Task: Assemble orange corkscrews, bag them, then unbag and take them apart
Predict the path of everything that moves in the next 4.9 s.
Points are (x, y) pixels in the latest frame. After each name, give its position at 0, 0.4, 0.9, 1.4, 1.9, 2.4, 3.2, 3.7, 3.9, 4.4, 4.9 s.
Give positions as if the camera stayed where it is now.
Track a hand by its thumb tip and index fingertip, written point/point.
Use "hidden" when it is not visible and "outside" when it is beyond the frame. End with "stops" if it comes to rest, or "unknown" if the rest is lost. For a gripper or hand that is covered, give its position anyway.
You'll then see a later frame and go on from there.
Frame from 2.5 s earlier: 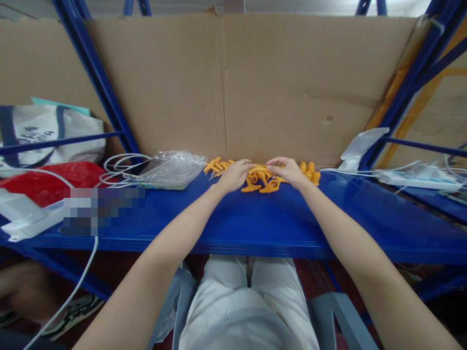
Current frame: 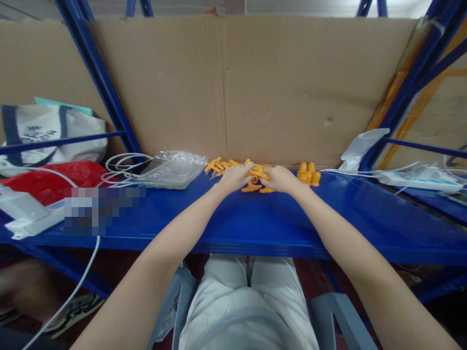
orange T-shaped corkscrew handle: (250, 166) (255, 168) (252, 176) (249, 170) (250, 173) (255, 170) (257, 177) (254, 177) (251, 176) (243, 178) (253, 174)
left hand: (248, 174)/(250, 170) (252, 173)/(256, 171) (251, 181)/(254, 181) (246, 175)/(249, 169) (249, 179)/(251, 179) (251, 175)/(258, 171) (260, 183)/(255, 179) (255, 182)/(251, 176) (254, 181)/(249, 176) (256, 179)/(244, 175) (251, 178)/(253, 174)
right hand: (261, 178)/(261, 177) (266, 184)/(267, 190) (267, 180)/(268, 178) (260, 176)/(263, 173) (260, 177)/(261, 175) (268, 178)/(268, 176) (267, 178)/(268, 177) (260, 180)/(261, 178) (260, 179)/(261, 177) (258, 176)/(257, 173) (265, 178)/(266, 177)

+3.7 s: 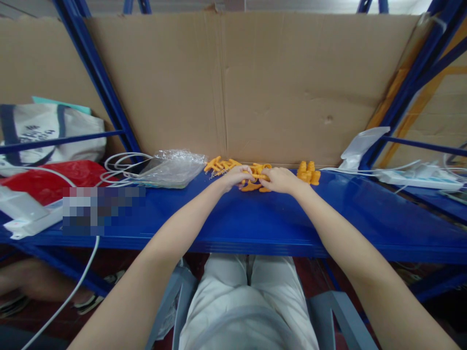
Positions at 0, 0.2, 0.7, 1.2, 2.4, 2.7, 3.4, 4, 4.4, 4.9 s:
orange T-shaped corkscrew handle: (254, 176) (250, 175) (242, 177) (252, 173) (254, 174) (252, 177) (255, 174) (251, 174) (238, 169) (241, 169)
orange corkscrew sleeve: (266, 177) (266, 177) (265, 177) (265, 176) (266, 178) (266, 179) (267, 177) (274, 172) (298, 165) (307, 164)
left hand: (254, 181)/(250, 175) (254, 180)/(249, 175) (255, 178)/(244, 175) (250, 178)/(252, 173) (250, 178)/(252, 174) (252, 182)/(251, 182) (251, 179)/(252, 177) (256, 179)/(251, 178) (243, 172)/(238, 172) (247, 174)/(242, 174)
right hand: (260, 179)/(261, 177) (259, 178)/(260, 176) (257, 176)/(257, 173) (265, 177)/(266, 176) (265, 179)/(267, 178) (266, 179)/(267, 179) (266, 179)/(267, 177) (273, 173)/(274, 172) (294, 169)/(295, 171) (302, 164)/(304, 166)

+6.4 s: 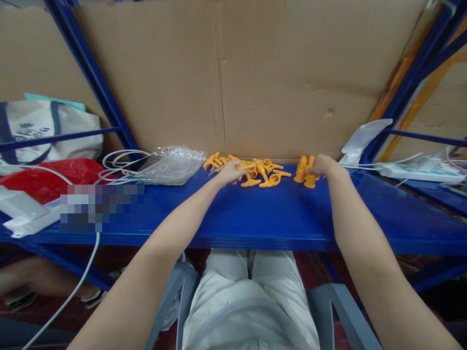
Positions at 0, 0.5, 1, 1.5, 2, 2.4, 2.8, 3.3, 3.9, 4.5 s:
orange T-shaped corkscrew handle: (241, 167) (241, 169) (248, 172) (253, 172) (255, 158) (262, 147) (264, 151) (262, 159) (265, 153) (227, 152)
left hand: (248, 172)/(243, 172) (246, 173)/(243, 173) (246, 175)/(248, 174) (248, 174)/(251, 173) (254, 166)/(259, 149) (263, 176)/(263, 178) (264, 179)/(261, 181) (264, 174)/(261, 176) (253, 159)/(253, 163) (223, 159)/(224, 159)
right hand: (306, 174)/(310, 173) (314, 173)/(311, 169) (288, 161)/(283, 163) (260, 173)/(262, 172) (258, 171)/(269, 174) (256, 158)/(271, 169) (254, 162)/(269, 170) (256, 164)/(265, 171) (261, 162)/(261, 162) (273, 159)/(268, 160)

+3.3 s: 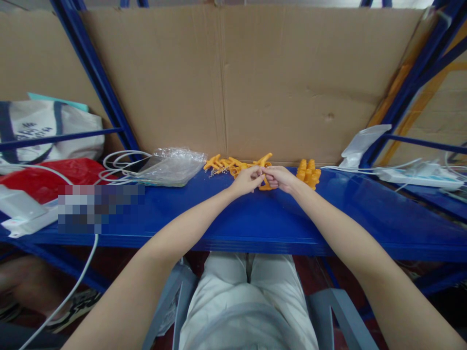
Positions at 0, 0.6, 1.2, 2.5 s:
orange T-shaped corkscrew handle: (263, 161) (266, 155) (228, 154) (222, 162)
left hand: (264, 176)/(262, 178) (253, 161)/(253, 165) (223, 161)/(225, 162) (226, 166)/(225, 164)
right hand: (256, 167)/(265, 173) (262, 165)/(261, 165) (273, 162)/(269, 163) (279, 175)/(272, 178)

